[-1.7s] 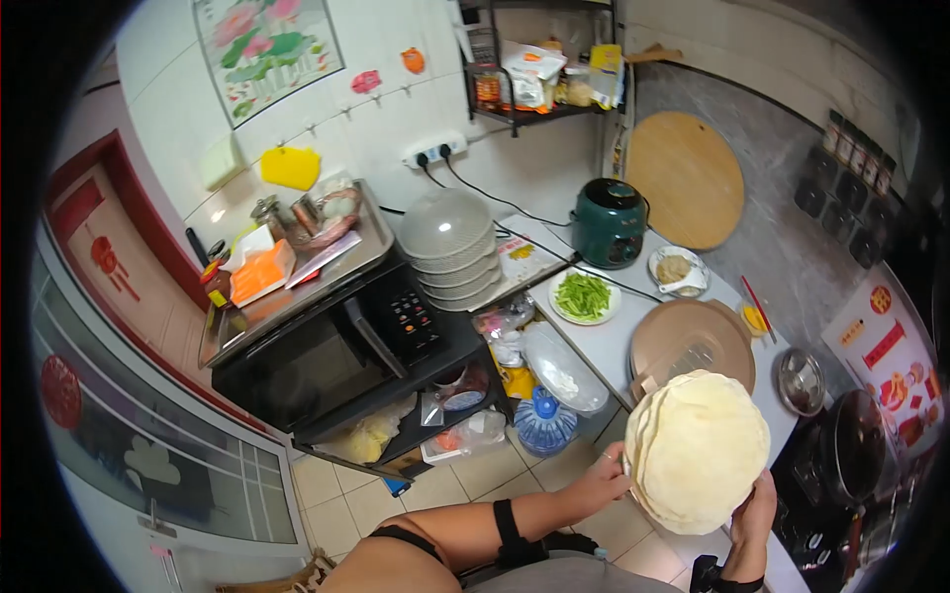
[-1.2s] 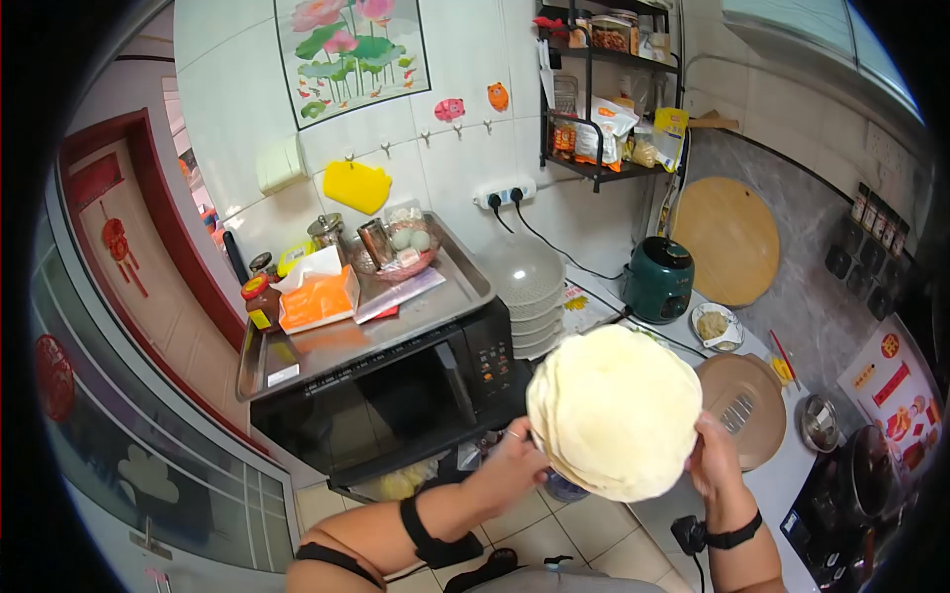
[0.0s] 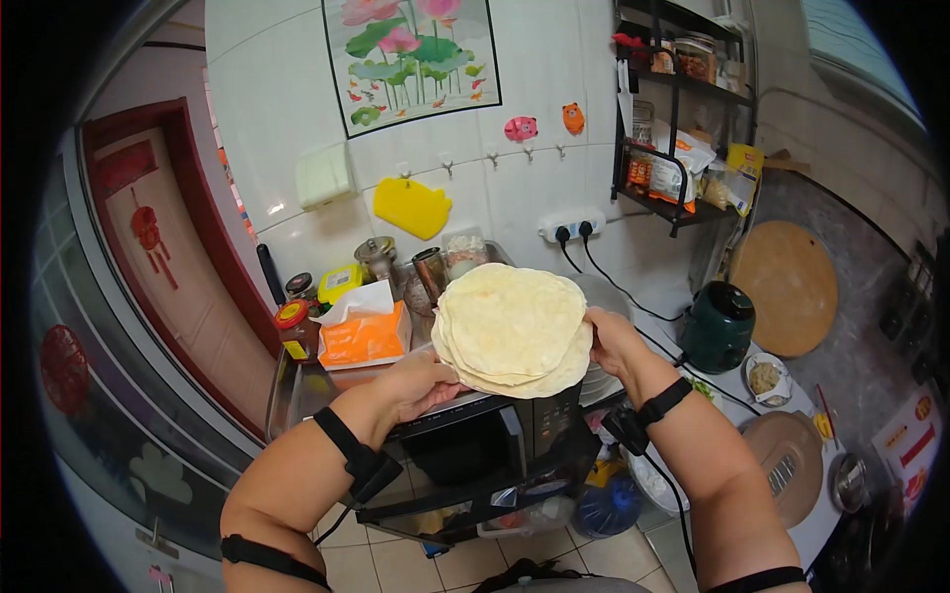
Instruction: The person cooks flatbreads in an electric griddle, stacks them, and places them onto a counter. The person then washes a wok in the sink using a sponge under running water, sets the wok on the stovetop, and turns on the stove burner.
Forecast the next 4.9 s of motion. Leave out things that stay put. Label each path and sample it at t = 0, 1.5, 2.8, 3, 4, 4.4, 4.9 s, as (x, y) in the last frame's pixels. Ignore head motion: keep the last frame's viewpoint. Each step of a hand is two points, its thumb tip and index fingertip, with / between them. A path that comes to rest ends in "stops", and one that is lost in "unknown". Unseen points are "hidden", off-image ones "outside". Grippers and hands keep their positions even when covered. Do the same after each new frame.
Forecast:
stack of cooked flatbreads: (512, 329) (471, 338) (396, 361) (396, 361) (428, 365) stops
left hand: (460, 373)/(469, 357) (409, 380)/(415, 374) (339, 401)/(344, 398) (338, 400)/(345, 397) (467, 529)/(470, 535) (609, 544)/(611, 544) (770, 557)/(768, 570)
right hand: (579, 312)/(570, 315) (535, 320)/(526, 322) (452, 345)/(445, 342) (450, 344)/(445, 341) (631, 509)/(623, 512) (696, 561)/(707, 540) outside

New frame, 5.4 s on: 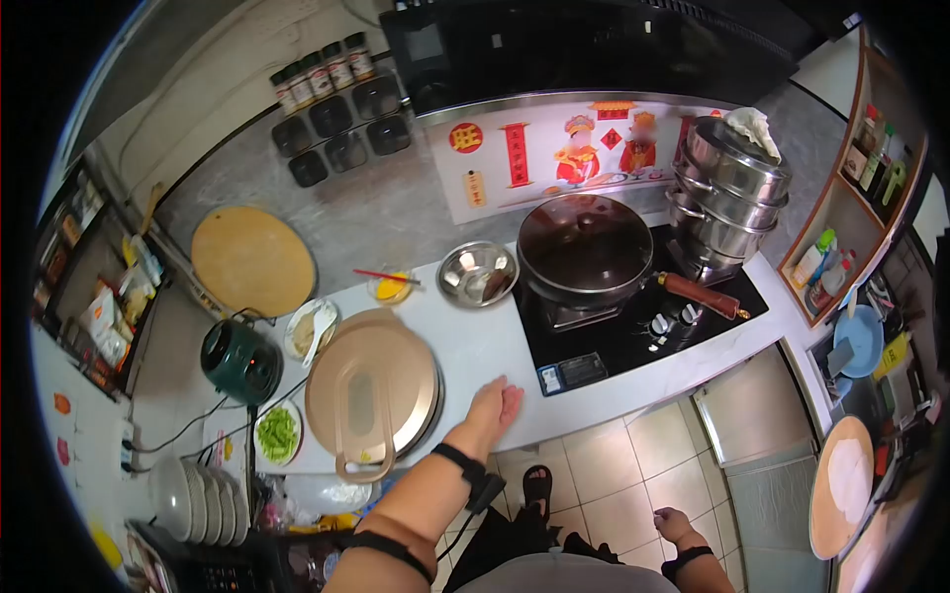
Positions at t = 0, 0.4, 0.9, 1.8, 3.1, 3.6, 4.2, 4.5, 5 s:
steel bowl with a sweet potato: (477, 274) (477, 271) (469, 301) (454, 301) (154, 492) (167, 448) (178, 415) (189, 411) (207, 416)
left hand: (506, 381)/(511, 385) (485, 302)/(495, 308) (475, 336)/(483, 332) (468, 340)/(472, 339) (174, 532)/(178, 530) (184, 486)/(187, 488) (190, 429)/(193, 430) (199, 421)/(203, 417) (213, 425)/(218, 420)
right hand: (655, 519)/(656, 515) (714, 507)/(715, 505) (720, 433)/(721, 434) (773, 242)/(760, 241) (332, 413)/(338, 402) (416, 424)/(409, 418) (470, 411)/(469, 414) (432, 407)/(436, 400) (441, 408)/(446, 410)

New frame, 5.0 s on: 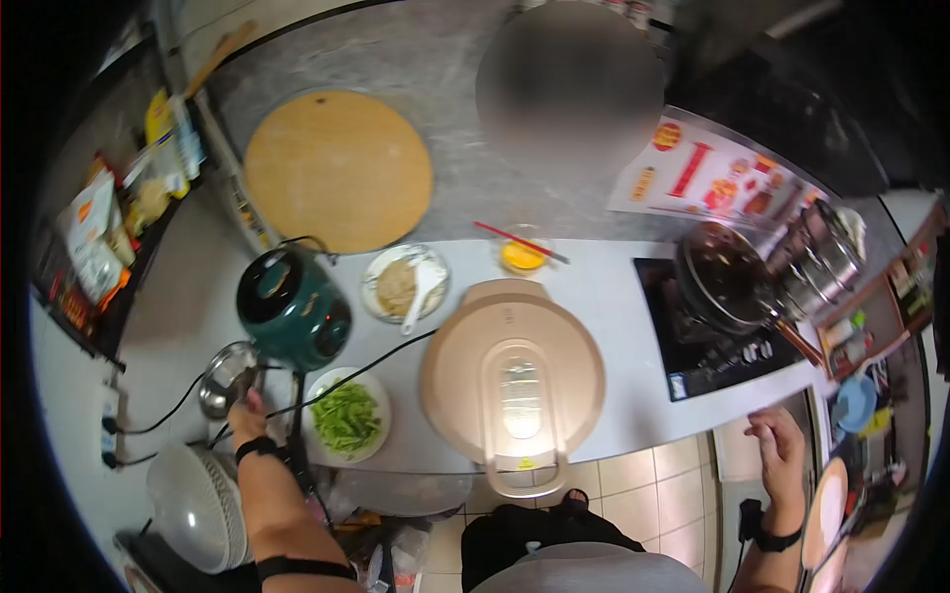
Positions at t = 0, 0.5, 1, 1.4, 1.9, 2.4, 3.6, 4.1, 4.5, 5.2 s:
glass wok lid: (727, 271) (727, 271) (727, 271) (734, 277) (739, 268) (751, 236) (853, 432) (838, 430) (840, 425) (837, 422)
round metal-rimmed wooden board with dough sheets: (825, 511) (825, 511) (825, 511) (825, 511) (825, 511) (825, 511) (825, 511) (825, 511) (826, 512) (829, 542)
left hand: (237, 392)/(243, 386) (272, 407)/(276, 395) (753, 378)/(745, 363) (758, 273)/(741, 250) (765, 250)/(749, 236) (782, 223)/(779, 239) (873, 426)/(868, 422) (853, 429)/(852, 418) (852, 426)/(853, 414) (846, 469)/(840, 463)
right hand: (763, 425)/(756, 426) (807, 379)/(819, 364) (806, 377)/(808, 371) (791, 399)/(784, 393) (800, 389)/(787, 383) (810, 390)/(800, 386) (807, 569)/(803, 567) (804, 573)/(799, 574) (808, 555)/(802, 551) (808, 590)/(804, 586)

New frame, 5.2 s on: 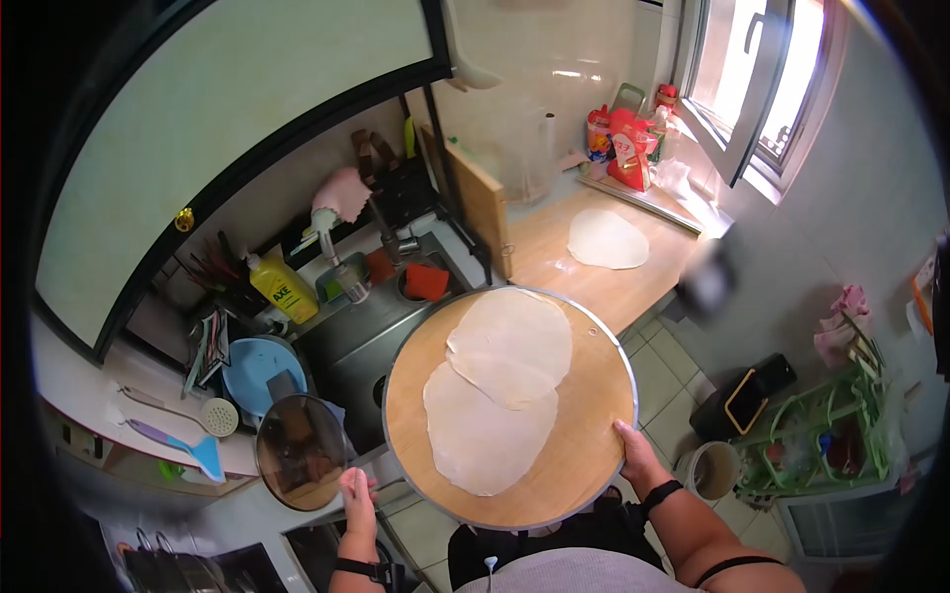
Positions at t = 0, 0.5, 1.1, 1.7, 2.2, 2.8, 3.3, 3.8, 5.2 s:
round metal-rimmed wooden board with dough sheets: (509, 408) (571, 408) (553, 397) (610, 368) (614, 357) (619, 355) (621, 354) (624, 350) (630, 344)
thin round raw dough sheet: (607, 239) (607, 239) (603, 236) (601, 229) (622, 297) (610, 299) (572, 322) (580, 311) (610, 303)
left hand: (357, 472)/(353, 468) (444, 473)/(462, 460) (477, 484)/(489, 468) (589, 483)/(585, 462) (600, 474)/(595, 452) stops
right hand: (618, 423)/(603, 421) (648, 335)/(639, 346) (626, 263)/(624, 260) (624, 235)/(625, 236) (656, 293)/(650, 287) (591, 299)/(587, 292) (620, 282)/(617, 281) (629, 315)/(623, 314) (604, 318)/(601, 311)

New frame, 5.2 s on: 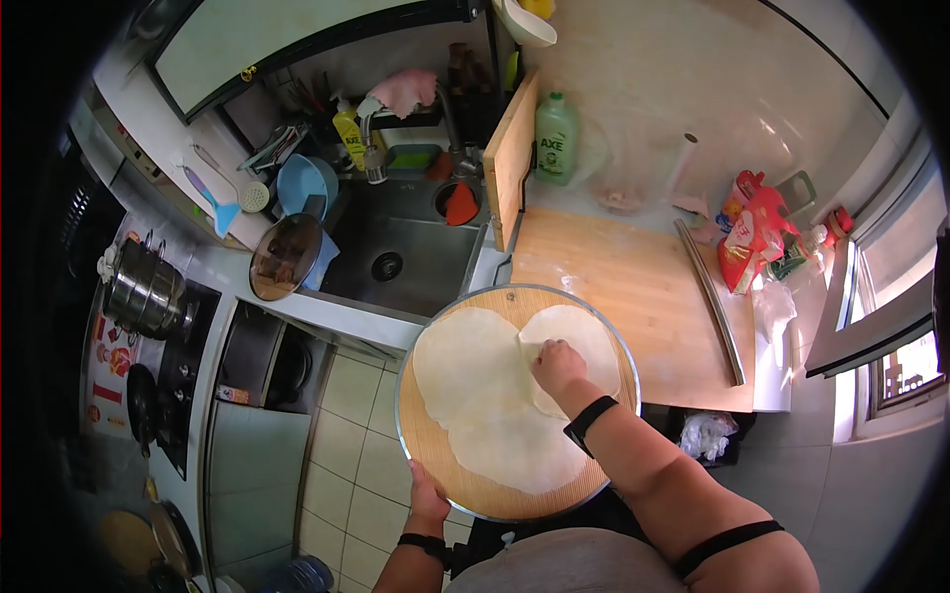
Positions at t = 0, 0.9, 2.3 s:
round metal-rimmed wooden board with dough sheets: (517, 402) (605, 391) (613, 409)
thin round raw dough sheet: (570, 356) (620, 359) hidden
steel rolling pin: (710, 301) (707, 287) (434, 443)
left hand: (409, 461)/(433, 451) (446, 441)/(476, 425) (416, 491)/(420, 479)
right hand: (540, 361)/(549, 353) (729, 358)/(737, 349) (538, 504)/(531, 480)

